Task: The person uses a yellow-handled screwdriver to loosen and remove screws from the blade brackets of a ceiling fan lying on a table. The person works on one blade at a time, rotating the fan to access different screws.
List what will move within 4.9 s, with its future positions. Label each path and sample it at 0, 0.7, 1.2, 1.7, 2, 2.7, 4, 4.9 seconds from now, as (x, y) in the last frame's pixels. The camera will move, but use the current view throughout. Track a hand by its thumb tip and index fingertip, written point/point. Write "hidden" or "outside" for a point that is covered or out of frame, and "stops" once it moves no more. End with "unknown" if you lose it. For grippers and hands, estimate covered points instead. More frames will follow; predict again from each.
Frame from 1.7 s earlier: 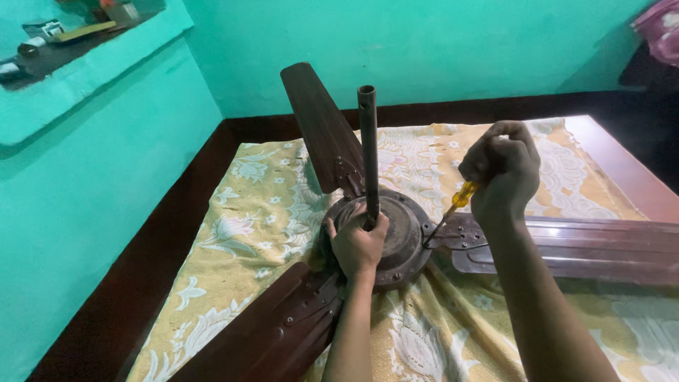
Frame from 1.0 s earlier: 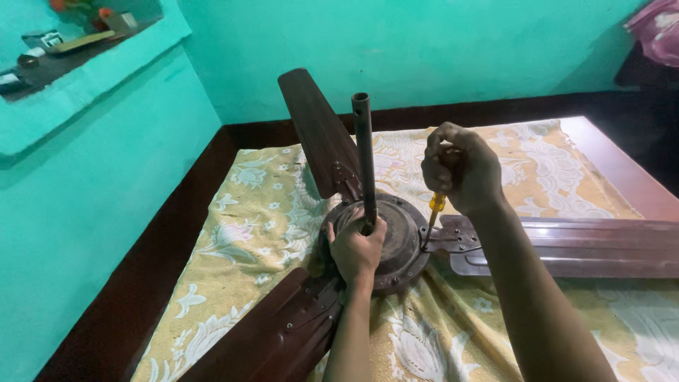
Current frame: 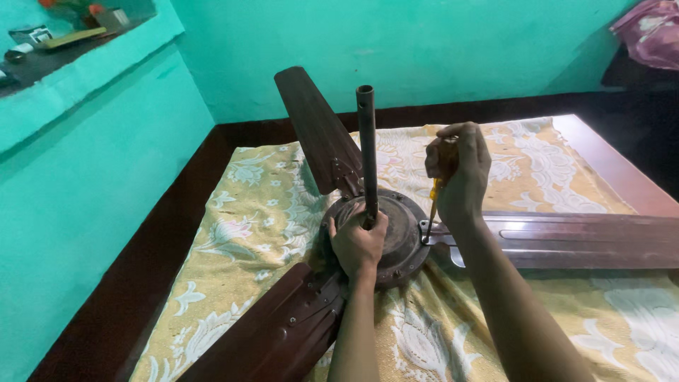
yellow-handled screwdriver: (435, 193) (437, 188) (433, 182) (446, 192) (442, 190) (452, 196) (445, 192) (426, 189)
right hand: (463, 127)/(441, 133) (441, 146)/(444, 127) (427, 161)/(439, 127) (449, 163)/(456, 125) (446, 156)/(451, 124) (452, 158)/(471, 141) (439, 156)/(452, 136) (432, 182)/(434, 181)

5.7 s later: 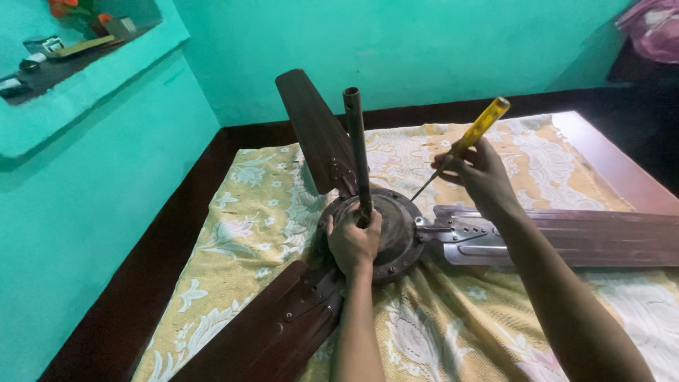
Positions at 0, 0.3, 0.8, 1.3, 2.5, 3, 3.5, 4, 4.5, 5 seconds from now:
yellow-handled screwdriver: (463, 146) (467, 176) (425, 226) (426, 228) (432, 220) (428, 228) (430, 227) (430, 225) (424, 232) (426, 232)
right hand: (451, 157)/(455, 150) (458, 181)/(462, 175) (420, 237)/(426, 233) (419, 236)/(423, 232) (425, 234)/(434, 235) (421, 240)/(435, 241) (421, 235)/(428, 229) (422, 238)/(434, 243) (424, 243)/(430, 240) (437, 241)/(437, 246)

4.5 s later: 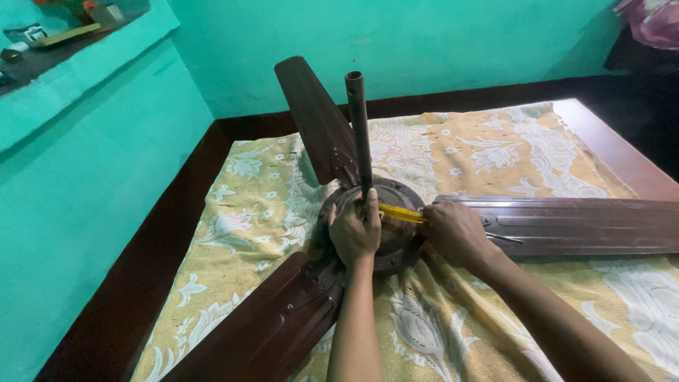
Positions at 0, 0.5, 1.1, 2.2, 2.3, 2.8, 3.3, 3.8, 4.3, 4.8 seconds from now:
yellow-handled screwdriver: (425, 219) (427, 218) (429, 223) (448, 185) (449, 187) (480, 178) (418, 184) (446, 164) (410, 176) (444, 191)
brown metal fan blade: (562, 226) (562, 226) (562, 226) (561, 225) (566, 225) (575, 226) (575, 217) (575, 217) (575, 217) hidden
left hand: (372, 192)/(368, 194) (361, 194)/(368, 200) (359, 194)/(365, 195) (363, 191)/(367, 191) (368, 191)/(370, 194) (378, 192)/(367, 193) (382, 194)/(367, 193) (380, 192)/(331, 163) (389, 201)/(370, 192) (394, 211)/(361, 184)
right hand: (425, 229)/(431, 226) (438, 227)/(438, 232) (428, 228)/(418, 223) (435, 194)/(446, 190) (437, 196)/(450, 196) (469, 185)/(478, 180) (404, 186)/(417, 200) (434, 172)/(438, 171) (407, 181)/(416, 177) (442, 201)/(453, 201)

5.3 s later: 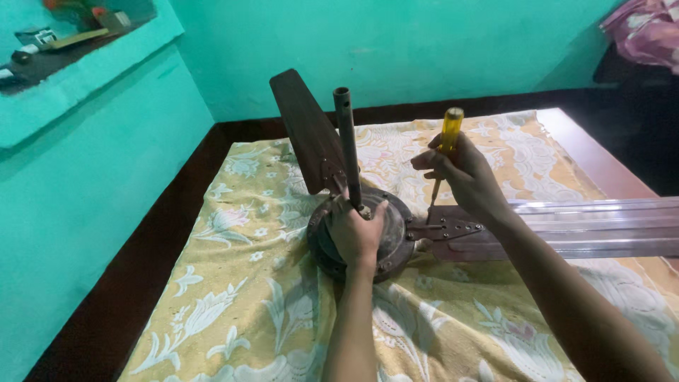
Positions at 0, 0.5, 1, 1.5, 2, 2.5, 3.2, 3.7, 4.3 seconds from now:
yellow-handled screwdriver: (443, 161) (426, 160) (424, 162) (419, 163) (420, 163) (413, 170) (419, 174) (421, 168) (414, 172)
right hand: (435, 150)/(434, 143) (418, 153)/(443, 104) (415, 154)/(435, 115) (409, 151)/(410, 122) (413, 150)/(415, 124) (409, 158)/(425, 100) (423, 136)/(423, 121) (430, 120)/(430, 108) (412, 130)/(415, 119)

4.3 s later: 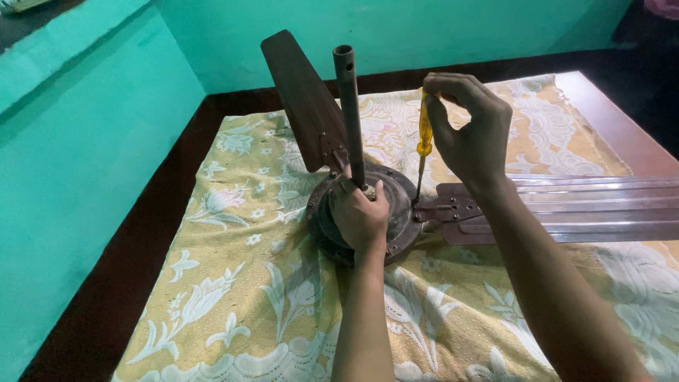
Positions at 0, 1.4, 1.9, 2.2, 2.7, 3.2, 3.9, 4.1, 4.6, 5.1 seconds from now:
right hand: (424, 97)/(428, 84) (428, 92)/(430, 78) (442, 85)/(455, 73) (422, 98)/(442, 89) (415, 100)/(426, 86) (421, 101)/(435, 84) (422, 89)/(424, 72) (411, 111)/(414, 78) (411, 110)/(419, 76) (407, 108)/(423, 80)

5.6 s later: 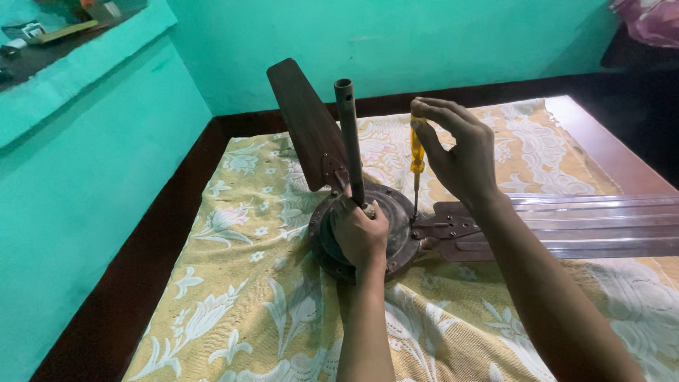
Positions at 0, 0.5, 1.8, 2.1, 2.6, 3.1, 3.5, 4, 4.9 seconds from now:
right hand: (414, 121)/(414, 106) (420, 120)/(423, 106) (412, 114)/(423, 110) (408, 127)/(418, 108) (410, 123)/(422, 101) (419, 124)/(420, 102) (426, 112)/(423, 92) (421, 114)/(444, 78) (423, 107)/(427, 90)

